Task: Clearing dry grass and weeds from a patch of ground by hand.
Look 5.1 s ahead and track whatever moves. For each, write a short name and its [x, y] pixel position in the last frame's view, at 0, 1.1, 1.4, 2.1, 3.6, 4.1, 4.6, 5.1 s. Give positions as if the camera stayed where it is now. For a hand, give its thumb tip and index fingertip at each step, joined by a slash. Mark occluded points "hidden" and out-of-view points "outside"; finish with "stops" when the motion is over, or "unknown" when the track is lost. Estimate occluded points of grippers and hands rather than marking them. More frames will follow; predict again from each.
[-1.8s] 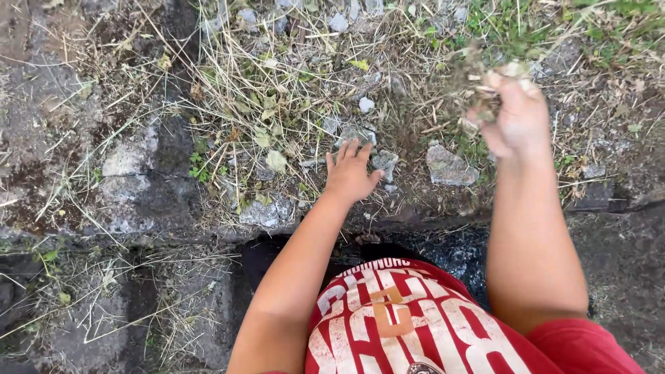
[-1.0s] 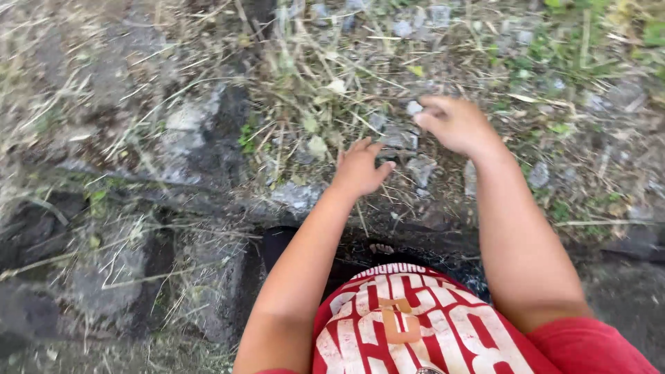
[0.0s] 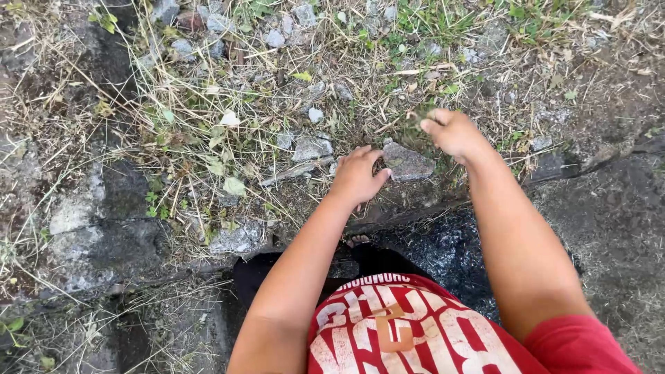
small tuft of weeds: [422, 119] [424, 83] [390, 132] hidden hidden hidden hidden hidden
tuft of weeds with soil: hidden hidden hidden hidden hidden [481, 153] [490, 149] [541, 124]
left hand: [389, 172]/[381, 151] [376, 176]/[366, 154] [376, 181]/[366, 159] [381, 179]/[372, 157] [385, 174]/[375, 154] [400, 175]/[392, 154] [395, 179]/[388, 159] [402, 175]/[395, 154]
right hand: [423, 127]/[426, 127] [414, 92]/[419, 92] [384, 137]/[407, 129] [397, 144]/[420, 140] [450, 156]/[464, 151] [457, 168]/[490, 153] [484, 142]/[485, 143] [526, 131]/[540, 125]

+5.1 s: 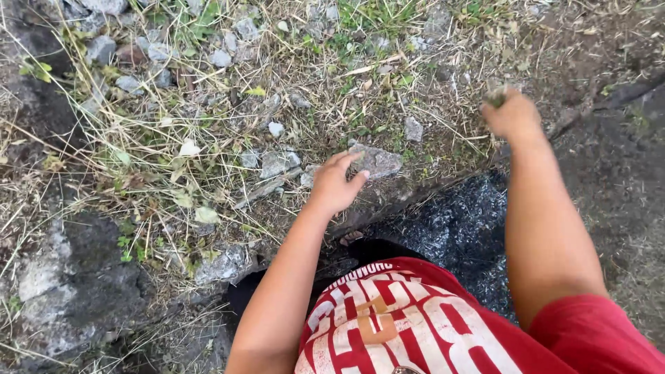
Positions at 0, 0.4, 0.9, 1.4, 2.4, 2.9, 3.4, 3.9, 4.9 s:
tuft of weeds with soil: [497, 99] [491, 103] [355, 140] hidden hidden hidden hidden hidden hidden
left hand: [368, 175]/[359, 154] [361, 177]/[350, 158] [361, 168]/[346, 146] [345, 173]/[335, 156] [306, 186]/[297, 172] [318, 192]/[307, 176] [311, 198]/[301, 181] [308, 188]/[298, 173] [280, 196]/[270, 184]
right hand: [484, 109]/[497, 100] [481, 112]/[490, 109] [361, 147]/[354, 136] [470, 85]/[497, 91] [316, 109]/[327, 70] [371, 112]/[381, 114] [356, 116]/[367, 117] [324, 120]/[334, 109] [291, 144]/[290, 114]

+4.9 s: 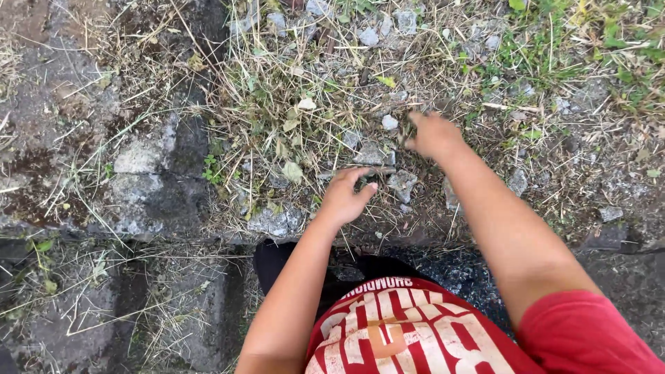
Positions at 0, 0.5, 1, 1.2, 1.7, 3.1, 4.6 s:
left hand: [374, 185]/[365, 170] [382, 191]/[372, 173] [382, 186]/[374, 169] [391, 186]/[382, 169] [387, 190]/[380, 172] [404, 191]/[396, 172] [438, 75]/[437, 75]
right hand: [402, 142]/[412, 115] [395, 167]/[400, 164] [429, 167]/[433, 133] [436, 166]/[443, 163] [420, 182]/[399, 160] [512, 142]/[511, 141] [431, 162]/[439, 150]

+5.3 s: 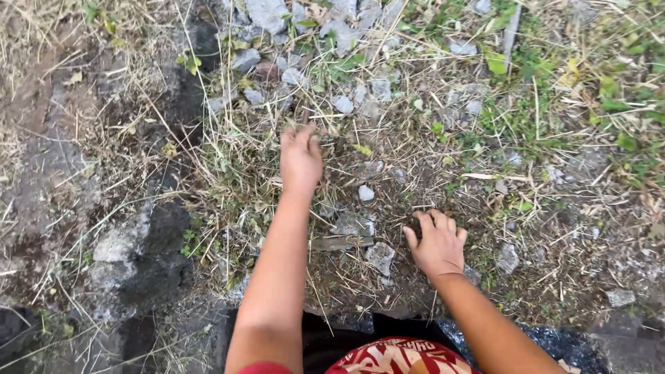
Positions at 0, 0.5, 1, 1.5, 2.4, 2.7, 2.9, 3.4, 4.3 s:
long flat gray strip: [341, 242] [341, 242] [341, 242] [341, 242] [341, 242] [341, 242] [341, 242] [341, 242] [343, 226]
long dry grass stalk: [392, 29] [392, 29] [374, 38] hidden hidden hidden hidden hidden hidden
wisp of dry grass stalks: hidden hidden hidden [388, 63] [312, 121] [307, 130] stops
left hand: [314, 138]/[313, 125] [402, 80]/[394, 47] [380, 96]/[379, 96] [360, 101]/[355, 62] [280, 141]/[285, 128] [296, 202]/[271, 165] [336, 251]/[328, 224] [327, 281]/[322, 262] [313, 243]/[323, 246]
right hand: [406, 232]/[418, 215] [409, 234]/[422, 217] [408, 232]/[420, 216] [408, 233]/[420, 218] [404, 232]/[417, 216] [404, 231]/[415, 218] [369, 229]/[372, 211] [359, 206]/[364, 207] [382, 271]/[383, 251]

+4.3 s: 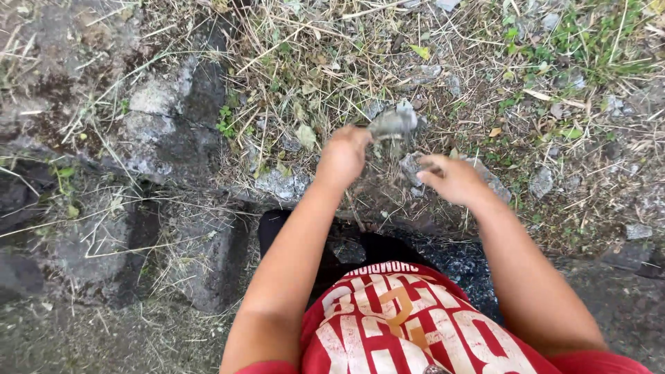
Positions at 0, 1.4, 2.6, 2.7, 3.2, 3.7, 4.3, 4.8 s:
long flat gray strip: [387, 127] hidden [508, 78] [509, 94] stops
pale blue-gray stone: [407, 122] [407, 122] [587, 88] [596, 103] stops
left hand: [355, 137]/[364, 142] [360, 154]/[366, 156] [360, 157]/[364, 154] [371, 153]/[374, 149] [375, 139]/[379, 132] [378, 123]/[378, 118] [363, 124]/[365, 122] [365, 127]/[368, 124]
right hand: [419, 174]/[421, 158] [389, 154]/[384, 146] [491, 105]/[505, 88] [432, 127]/[432, 111] [400, 126]/[399, 126] [417, 122]/[416, 124] [413, 120]/[415, 125] [416, 120]/[420, 127]

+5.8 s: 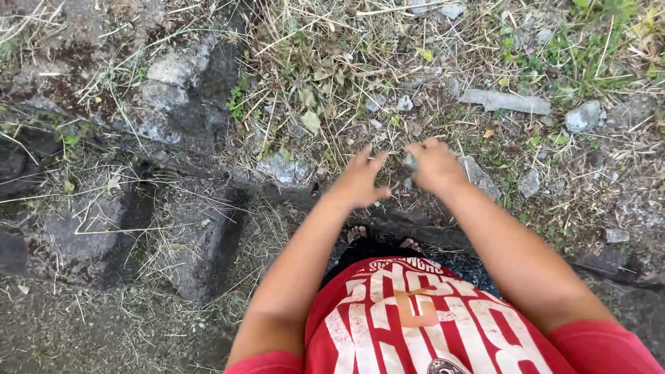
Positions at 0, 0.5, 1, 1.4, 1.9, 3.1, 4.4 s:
angular gray stone: [412, 163] [517, 69] stops
left hand: [389, 196]/[385, 151] [402, 154]/[401, 156] [406, 159]/[405, 161] [338, 46]/[312, 9] [392, 206]/[401, 169] [342, 150]/[344, 149] [383, 173]/[383, 163]
right hand: [416, 178]/[409, 148] [437, 172]/[442, 155] [413, 160]/[414, 161] [456, 121]/[470, 87] [416, 180]/[417, 167] [365, 137]/[363, 138] [451, 165]/[469, 143]

